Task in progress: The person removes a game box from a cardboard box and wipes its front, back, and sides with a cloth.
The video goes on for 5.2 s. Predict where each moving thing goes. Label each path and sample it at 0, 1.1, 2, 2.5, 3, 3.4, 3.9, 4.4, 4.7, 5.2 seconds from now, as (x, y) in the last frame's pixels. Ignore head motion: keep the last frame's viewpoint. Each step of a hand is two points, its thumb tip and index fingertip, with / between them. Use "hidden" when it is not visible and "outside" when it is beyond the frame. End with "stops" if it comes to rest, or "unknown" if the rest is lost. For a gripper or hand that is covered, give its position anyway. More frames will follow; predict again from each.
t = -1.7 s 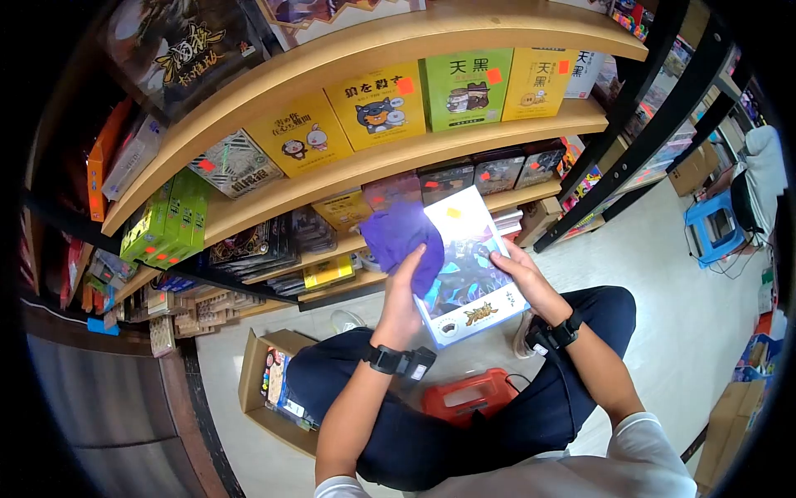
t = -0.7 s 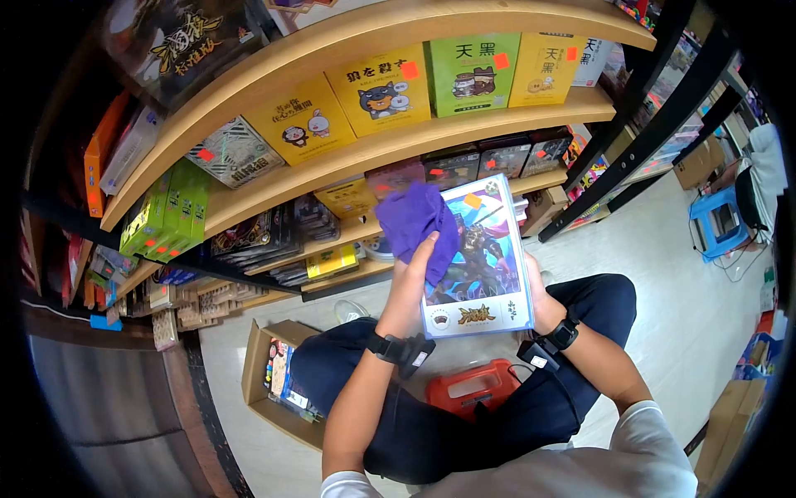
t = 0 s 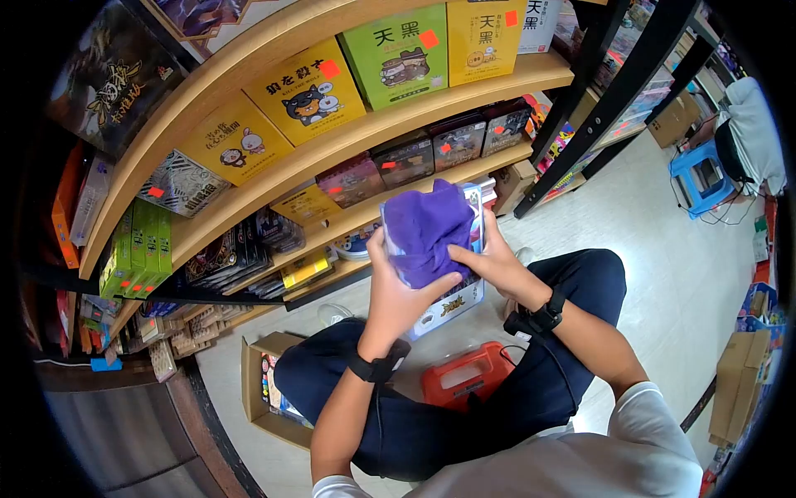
blue illustrated game box: (435, 259) (390, 242) (463, 252) (450, 271) (442, 261) (434, 272) (386, 240) (399, 244) (388, 234) (403, 230)
purple cloth: (429, 232) (402, 283) (515, 196) (470, 241) (478, 219) (491, 195) (476, 230) (488, 245) (468, 281) (431, 323)
left hand: (452, 271)/(395, 224) (339, 239)/(353, 227) (462, 292)/(436, 246) (457, 292)/(438, 255) (451, 280)/(433, 253) (414, 262)/(411, 250) (317, 240)/(344, 223) (360, 256)/(354, 231) (342, 260)/(336, 228) (380, 259)/(364, 229)
right hand: (450, 248)/(464, 207) (444, 312)/(414, 289) (527, 183)/(506, 172) (492, 243)/(468, 215) (495, 212)/(481, 201) (510, 186)/(499, 164) (481, 220)/(466, 200) (480, 239)/(459, 237) (457, 251)/(435, 266) (421, 305)/(411, 319)

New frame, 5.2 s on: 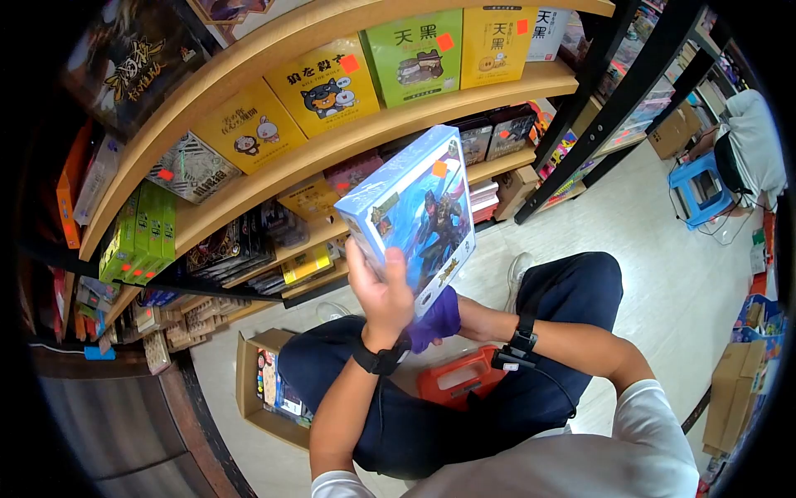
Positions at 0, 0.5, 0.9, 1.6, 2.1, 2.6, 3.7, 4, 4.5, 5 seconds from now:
blue illustrated game box: (414, 222) (410, 226) (427, 223) (438, 255) (433, 257) (443, 254) (439, 255) (441, 255) stops
purple cloth: (434, 319) (466, 258) (457, 242) (454, 231) (431, 258) (454, 230) (436, 236) (434, 228) (422, 221) (431, 233)
left hand: (391, 249)/(375, 220) (395, 252)/(375, 222) (430, 256)/(405, 231) (393, 233)/(405, 226) (401, 238)/(409, 231) (383, 234)/(405, 225) (429, 253)/(379, 217) (438, 266)/(384, 215) (395, 232)/(378, 210) (408, 258)/(394, 221)
right hand: (425, 300)/(415, 315) (472, 243)/(456, 247) (470, 236)/(459, 230) (465, 258)/(469, 188) (447, 307)/(427, 237) (481, 225)/(492, 167) (458, 253)/(460, 218) (461, 246)/(463, 221) (451, 267)/(460, 223) (457, 251)/(464, 219)

